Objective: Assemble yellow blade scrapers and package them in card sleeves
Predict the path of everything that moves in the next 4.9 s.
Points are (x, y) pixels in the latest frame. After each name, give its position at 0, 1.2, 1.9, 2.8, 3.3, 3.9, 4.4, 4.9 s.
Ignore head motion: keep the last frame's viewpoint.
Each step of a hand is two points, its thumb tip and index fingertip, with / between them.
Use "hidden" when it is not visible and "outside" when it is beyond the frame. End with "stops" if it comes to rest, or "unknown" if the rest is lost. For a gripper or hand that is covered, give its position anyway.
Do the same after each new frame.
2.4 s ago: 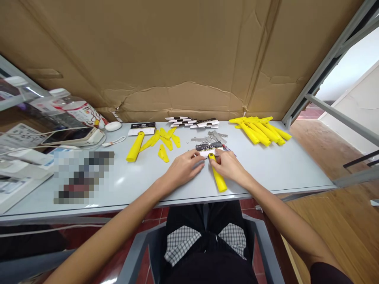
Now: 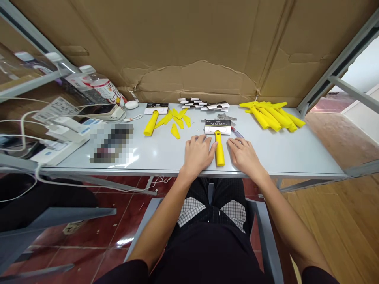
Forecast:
yellow scraper in card sleeve: (219, 144) (200, 133) (209, 135) (181, 112) (144, 118) (155, 112) stops
yellow scraper handle: hidden hidden hidden hidden hidden hidden (253, 118) (217, 125)
left hand: (216, 143)/(213, 141) (205, 129)/(206, 121) (212, 136)/(214, 124) (185, 117)/(185, 105) (154, 115)/(148, 114) (174, 115)/(172, 110) (194, 124)/(193, 121) (203, 107)/(205, 107)
right hand: (233, 150)/(226, 142) (232, 151)/(227, 143) (227, 125)/(228, 124) (220, 113)/(222, 113) (224, 116)/(225, 118) (258, 111)/(258, 111) (252, 121)/(258, 121) (221, 134)/(225, 132)

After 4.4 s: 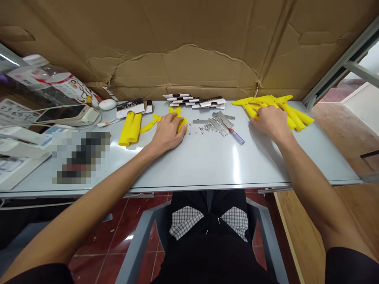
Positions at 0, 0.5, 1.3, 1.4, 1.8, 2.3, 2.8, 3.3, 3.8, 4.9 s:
yellow scraper handle: (255, 115) (213, 128) (208, 150) (208, 151) (208, 151) (209, 150) (209, 153) (209, 156) (209, 159) (210, 160)
metal scraper blade: hidden hidden hidden hidden hidden (221, 126) (218, 120) (204, 125) (205, 123) (220, 119)
left hand: (186, 126)/(185, 121) (194, 106)/(197, 106) (200, 125)/(200, 124) (201, 126)/(199, 125) (202, 126)/(201, 125) (203, 125)/(204, 124) (204, 128)/(206, 128) (206, 131)/(209, 131) stops
right hand: (253, 119)/(260, 119) (218, 140)/(223, 138) (240, 126)/(240, 125) (239, 125)/(242, 124) (220, 132)/(226, 132) (224, 132)/(224, 131) (226, 125)/(225, 124) (218, 130)/(215, 128) (217, 129)/(219, 129) (214, 119)/(220, 127)

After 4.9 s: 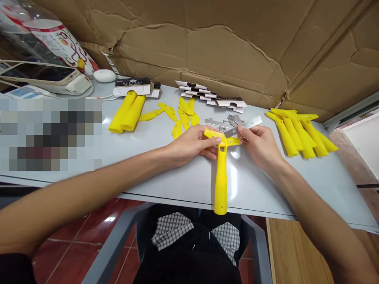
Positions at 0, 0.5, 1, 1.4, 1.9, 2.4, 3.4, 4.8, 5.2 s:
metal scraper blade: (243, 127) (232, 131) (230, 132) (228, 131) (223, 130) (222, 129) (221, 132) stops
left hand: (224, 141)/(224, 138) (224, 139)/(222, 139) (225, 138)/(222, 140) (222, 134)/(224, 136) (221, 132)/(220, 135) (225, 136)/(226, 137) (217, 131)/(222, 135) (214, 130)/(220, 132) (214, 132)/(212, 122)
right hand: (237, 126)/(240, 136) (235, 127)/(237, 128) (232, 133)/(240, 129) (232, 137)/(235, 125) (236, 132)/(239, 127) (235, 130)/(235, 128) (232, 133)/(234, 132) (233, 135)/(235, 131) (234, 136)/(237, 130)

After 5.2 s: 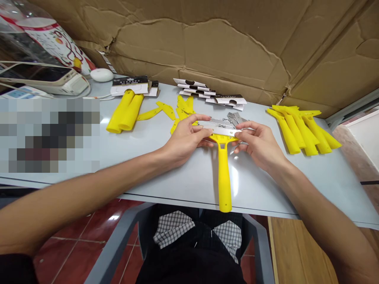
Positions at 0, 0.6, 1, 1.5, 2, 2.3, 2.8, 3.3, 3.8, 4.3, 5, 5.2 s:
yellow scraper handle: (224, 171) (221, 169) (220, 167) (224, 163) stops
metal scraper blade: (221, 131) (222, 128) (222, 128) (227, 126) (227, 125) (226, 125) (227, 126) (226, 126) (226, 127) (228, 127) (229, 128) (230, 129)
yellow blade cover plate: (193, 118) (193, 118) (193, 118) (193, 118) (193, 118) (191, 126) (191, 122) (204, 109) (209, 119) (205, 116) (217, 121) (219, 122)
left hand: (214, 130)/(212, 120) (210, 125)/(207, 118) (207, 122)/(205, 116) (190, 120)/(200, 117) (191, 123)/(201, 122) (188, 127)/(200, 124) (183, 118)/(188, 121) (204, 117)/(203, 113) (207, 119)/(206, 100) (202, 114)/(194, 103) (210, 116)/(203, 109) (209, 117)/(205, 110)
right hand: (233, 135)/(236, 128) (235, 133)/(240, 129) (234, 133)/(240, 129) (238, 130)/(244, 126) stops

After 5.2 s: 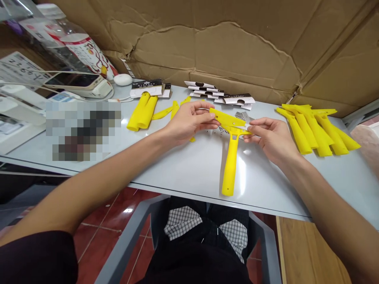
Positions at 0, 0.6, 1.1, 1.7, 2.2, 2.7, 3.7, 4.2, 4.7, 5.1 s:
metal scraper blade: (238, 128) hidden hidden hidden hidden (229, 125) (232, 127) (234, 128) (237, 130) (238, 128)
yellow blade cover plate: (227, 119) (229, 119) (234, 125) (234, 126) (230, 127) (213, 104) (225, 120) (228, 128) (230, 124) (230, 124)
left hand: (217, 116)/(214, 109) (218, 116)/(216, 110) (223, 121)/(220, 122) (222, 123)/(222, 120) (225, 129)/(226, 122) (206, 106)/(211, 107) (220, 119)/(221, 121) (225, 128)/(224, 122) stops

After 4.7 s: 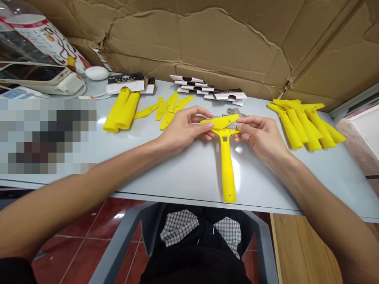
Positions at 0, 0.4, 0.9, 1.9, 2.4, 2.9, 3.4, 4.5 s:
metal scraper blade: (229, 127) (230, 126) (228, 124) (225, 120) stops
yellow blade cover plate: (220, 121) (220, 121) (224, 128) stops
left hand: (217, 125)/(214, 117) (217, 123)/(213, 118) (216, 126)/(214, 124) (210, 120)/(212, 121) (211, 123)/(209, 116) (212, 124)/(211, 121) (212, 125)/(211, 129) (209, 122)/(210, 117)

